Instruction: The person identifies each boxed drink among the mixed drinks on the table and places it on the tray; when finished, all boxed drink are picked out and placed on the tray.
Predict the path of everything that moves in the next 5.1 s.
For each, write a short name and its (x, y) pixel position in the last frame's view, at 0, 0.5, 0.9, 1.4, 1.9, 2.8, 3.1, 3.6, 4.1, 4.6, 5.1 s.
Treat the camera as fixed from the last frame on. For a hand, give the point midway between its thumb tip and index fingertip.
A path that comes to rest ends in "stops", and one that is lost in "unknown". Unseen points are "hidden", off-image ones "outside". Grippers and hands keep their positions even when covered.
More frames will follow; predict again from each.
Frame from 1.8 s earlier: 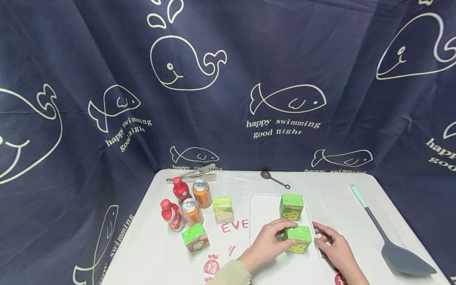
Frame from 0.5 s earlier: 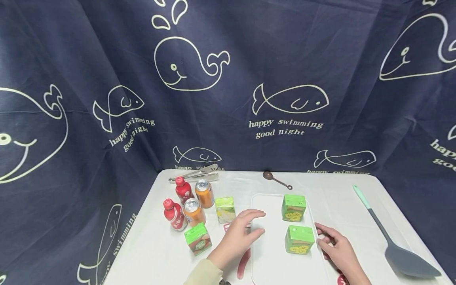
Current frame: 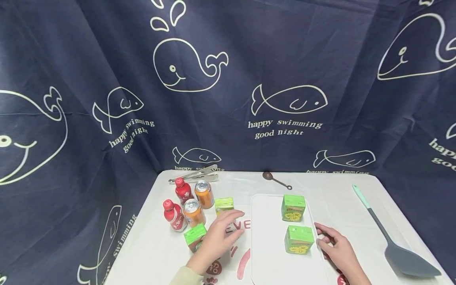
green and brown drink carton: (195, 236) (195, 236) (195, 236) (195, 236) (195, 236) (198, 237) (198, 237) (198, 237) (204, 237) (211, 233) (221, 228)
left hand: (248, 223) (239, 221) (224, 221) (209, 225) (204, 233) (203, 235) (203, 235) (203, 234) (208, 232) (217, 228) (226, 223)

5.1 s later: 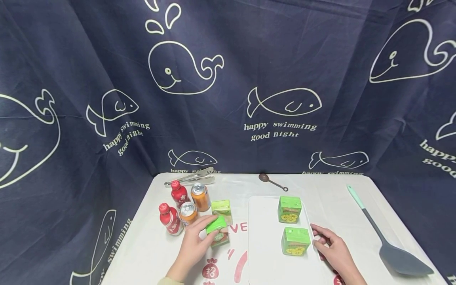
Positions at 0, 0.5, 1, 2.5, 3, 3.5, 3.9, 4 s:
green and brown drink carton: (217, 231) (227, 225) (234, 222) (260, 211) stops
left hand: (222, 225) (232, 219) (240, 216) (267, 204) stops

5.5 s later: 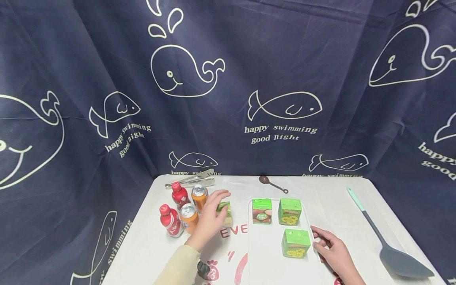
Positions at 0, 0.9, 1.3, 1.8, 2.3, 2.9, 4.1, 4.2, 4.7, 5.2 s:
pale yellow-green drink carton: (224, 214) (224, 214) (224, 214) (223, 215) (223, 215) (223, 215) (232, 218) (233, 218) (248, 224) (261, 233)
left hand: (233, 201) (224, 206) (223, 209) (223, 211) (223, 210) (223, 211) (233, 213) (235, 214) (250, 219) (263, 227)

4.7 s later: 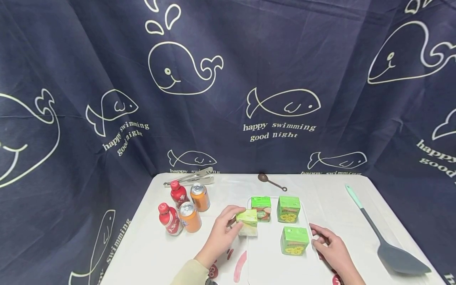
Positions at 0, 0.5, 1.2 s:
pale yellow-green drink carton: (247, 222) (260, 231) (264, 235)
left hand: (249, 217) (262, 225) (266, 230)

